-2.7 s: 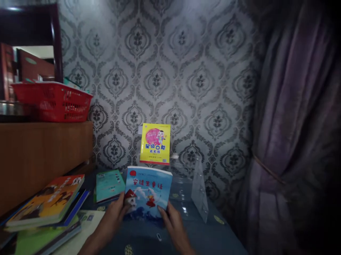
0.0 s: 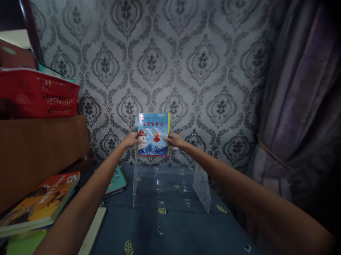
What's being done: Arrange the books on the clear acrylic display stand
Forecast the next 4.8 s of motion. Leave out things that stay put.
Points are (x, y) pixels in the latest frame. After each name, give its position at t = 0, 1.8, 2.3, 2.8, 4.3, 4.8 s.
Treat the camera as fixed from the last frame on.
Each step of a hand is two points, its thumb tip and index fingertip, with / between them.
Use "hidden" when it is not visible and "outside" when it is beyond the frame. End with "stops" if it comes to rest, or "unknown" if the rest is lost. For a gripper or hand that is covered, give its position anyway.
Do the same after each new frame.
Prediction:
right hand: (162, 138)/(164, 142) (167, 143)/(168, 145) stops

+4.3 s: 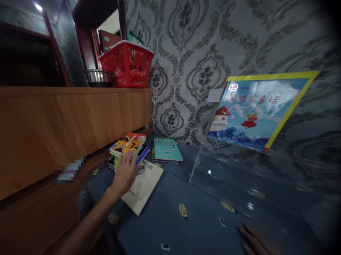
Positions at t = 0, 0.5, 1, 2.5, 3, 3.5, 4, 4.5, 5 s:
orange illustrated storybook: (129, 144) (130, 145) (129, 146) (148, 191) (180, 224) (201, 252) stops
left hand: (138, 165)/(138, 157) (126, 148)/(120, 149) (125, 148)/(118, 147) (139, 206)/(136, 202) (166, 233)/(163, 230) (181, 216)/(183, 207) (180, 215)/(182, 200) (182, 213)/(185, 200) (207, 236)/(213, 227)

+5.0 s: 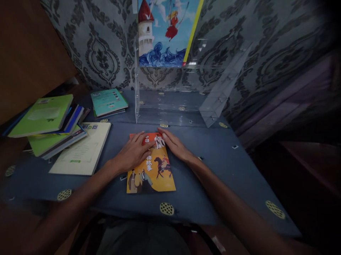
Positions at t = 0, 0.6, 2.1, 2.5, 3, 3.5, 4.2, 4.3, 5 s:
orange illustrated storybook: (150, 161) (150, 161) (150, 161) (150, 161) (149, 161) (146, 156) (146, 152) stops
left hand: (151, 151)/(155, 143) (163, 185)/(175, 182) (138, 192)/(135, 156) (134, 173)/(132, 150) (137, 161)/(137, 152) (134, 158)/(133, 148) (132, 153)/(132, 143) (132, 153)/(132, 142) (131, 146)/(133, 141)
right hand: (162, 134)/(156, 128) (162, 133)/(155, 128) (157, 179)/(159, 153) (157, 183)/(159, 156) (157, 183)/(158, 157) (160, 168)/(157, 150) (157, 149)/(157, 141) (156, 147)/(157, 139) (158, 142)/(159, 139)

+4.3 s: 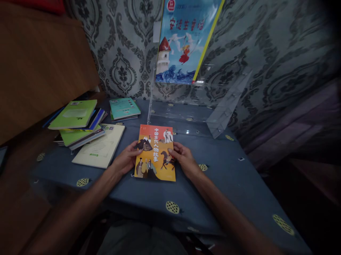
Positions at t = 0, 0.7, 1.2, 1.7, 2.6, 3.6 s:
orange illustrated storybook: (156, 152) (155, 153) (155, 153) (149, 173) stops
left hand: (145, 151)/(145, 142) (145, 146)/(146, 142) (162, 149)/(163, 139) (138, 154)/(145, 141) (138, 156)/(142, 150) (137, 168)/(138, 168)
right hand: (167, 148)/(167, 143) (169, 143)/(169, 142) (165, 137)/(164, 134) (147, 155)/(139, 149) (156, 151)/(153, 143) (161, 166)/(156, 157)

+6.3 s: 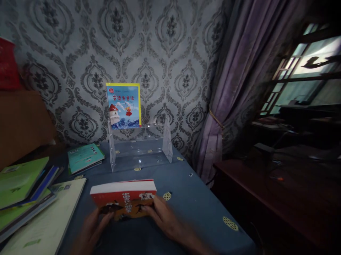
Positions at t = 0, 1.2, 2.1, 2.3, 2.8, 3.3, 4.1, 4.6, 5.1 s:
orange illustrated storybook: (126, 203) (161, 144) (162, 150) stops
left hand: (113, 211)/(112, 205) (154, 148)/(153, 146) (154, 154)/(153, 155) (154, 154)/(153, 153) (152, 155)/(153, 152) (150, 154)/(150, 153) stops
right hand: (143, 207)/(139, 197) (168, 148)/(166, 146) (174, 147)/(173, 142) (174, 151)/(173, 146) (173, 150)/(172, 146) (170, 147)/(171, 141) (169, 149)/(170, 142) (170, 146)/(170, 144) (171, 145)/(170, 144)

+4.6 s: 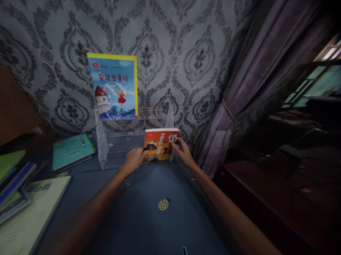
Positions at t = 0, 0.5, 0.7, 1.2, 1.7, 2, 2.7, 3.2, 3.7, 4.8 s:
left hand: (146, 151)/(144, 154) (146, 150)/(146, 152) (146, 154)/(146, 153) (145, 153)/(146, 152) (146, 152)/(146, 151) (146, 151)/(146, 151) (145, 153)/(143, 150) (142, 155)/(141, 152) (120, 171)/(121, 168) (144, 148)/(145, 146)
right hand: (171, 143)/(171, 141) (172, 142)/(171, 141) (170, 144)/(171, 140) (168, 147)/(170, 139) (167, 149)/(168, 139) (170, 146)/(171, 137) (170, 146)/(173, 143) (169, 147)/(173, 142) (164, 163)/(172, 157) (171, 142)/(170, 140)

